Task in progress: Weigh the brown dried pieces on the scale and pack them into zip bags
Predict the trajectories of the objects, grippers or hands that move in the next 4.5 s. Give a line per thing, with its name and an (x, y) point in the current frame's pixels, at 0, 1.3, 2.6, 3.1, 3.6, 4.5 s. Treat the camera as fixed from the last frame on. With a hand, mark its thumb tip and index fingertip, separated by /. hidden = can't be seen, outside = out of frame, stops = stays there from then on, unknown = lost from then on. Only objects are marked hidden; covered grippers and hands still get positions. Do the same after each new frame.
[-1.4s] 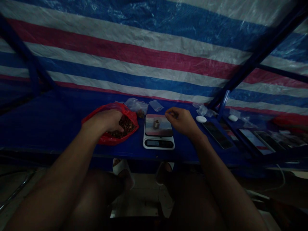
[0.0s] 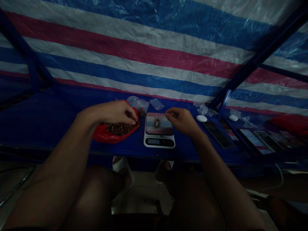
left hand: (133, 122)/(136, 123) (149, 116)/(154, 117) (148, 122)/(152, 127) (155, 114)/(159, 116) (156, 111)/(161, 112) (151, 112)/(154, 111)
right hand: (166, 114)/(164, 116) (152, 131)/(150, 131) (156, 112)/(154, 114) (162, 109)/(160, 114) (164, 108)/(161, 111) (158, 113)/(157, 115)

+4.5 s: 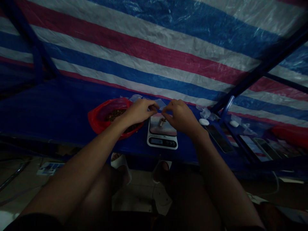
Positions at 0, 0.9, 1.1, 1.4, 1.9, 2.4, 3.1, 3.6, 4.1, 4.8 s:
left hand: (156, 111)/(159, 110) (129, 117)/(130, 120) (120, 120)/(122, 121) (129, 122)/(130, 123) (131, 118)/(135, 119) (146, 116)/(151, 118) (163, 116)/(167, 119) (166, 115)/(170, 114) unknown
right hand: (163, 113)/(162, 115) (147, 131)/(146, 132) (143, 130)/(143, 130) (140, 127)/(140, 129) (165, 117)/(163, 119) (167, 112)/(165, 116) (171, 113)/(167, 110) (171, 112)/(168, 112) (169, 111)/(166, 112) (168, 112)/(165, 114)

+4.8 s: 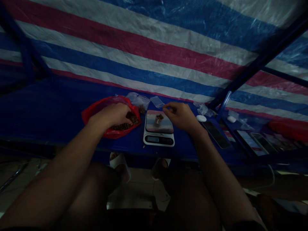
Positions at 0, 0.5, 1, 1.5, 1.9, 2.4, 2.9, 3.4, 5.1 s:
pinch of brown dried pieces: hidden hidden hidden hidden (126, 118) (127, 111) (162, 112) (162, 113) hidden
left hand: (130, 121)/(130, 119) (129, 119)/(129, 117) (129, 118)/(129, 118) (125, 115)/(129, 118) (121, 116)/(126, 119) (122, 110)/(126, 111) (159, 112)/(165, 114) (158, 114)/(164, 116) (144, 111)/(145, 114)
right hand: (164, 110)/(161, 111) (153, 157)/(150, 153) (161, 114)/(160, 118) (165, 110)/(164, 113) (165, 116)/(159, 115) (168, 112)/(162, 111) (168, 110)/(163, 109) (168, 112)/(164, 112) (164, 114)/(163, 116)

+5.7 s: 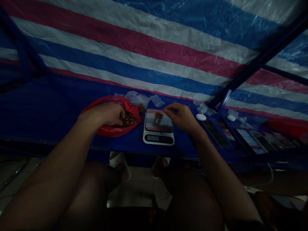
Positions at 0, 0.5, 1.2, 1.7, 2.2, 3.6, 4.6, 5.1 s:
left hand: (125, 124)/(123, 123) (133, 115)/(137, 117) (159, 113)/(164, 114) (141, 109)/(145, 108) unknown

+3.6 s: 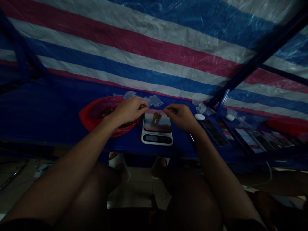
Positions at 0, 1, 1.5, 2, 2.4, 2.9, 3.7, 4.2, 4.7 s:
brown dried piece: hidden hidden hidden hidden (134, 115) (146, 111) (158, 114) (158, 114) (155, 112)
left hand: (148, 108)/(149, 110) (156, 113)/(156, 113) (122, 119)/(119, 123) unknown
right hand: (164, 111)/(162, 114) (163, 111)/(162, 114) (165, 111)/(162, 114) (164, 111)/(161, 114) (160, 110)/(157, 112) (145, 114)/(145, 112) (161, 115)/(159, 116) (161, 115)/(158, 116) (153, 113)/(155, 107)

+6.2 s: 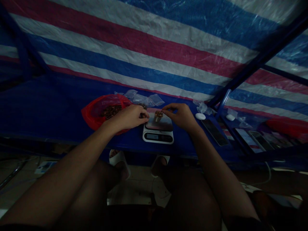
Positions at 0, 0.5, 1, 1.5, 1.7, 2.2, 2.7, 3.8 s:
brown dried piece: hidden hidden hidden hidden hidden hidden (126, 120) (151, 110)
left hand: (148, 119)/(149, 120) (148, 119)/(148, 120) (157, 111)/(157, 111) (159, 112)/(161, 111) (159, 112)/(161, 111) (156, 107)/(157, 108) (124, 121)/(123, 121) (150, 112)/(152, 115)
right hand: (163, 111)/(161, 111) (164, 110)/(160, 109) (165, 108)/(162, 107) (165, 108)/(161, 109) (164, 108)/(161, 109) (165, 108)/(162, 109) (165, 108)/(163, 110) (153, 110)/(151, 111)

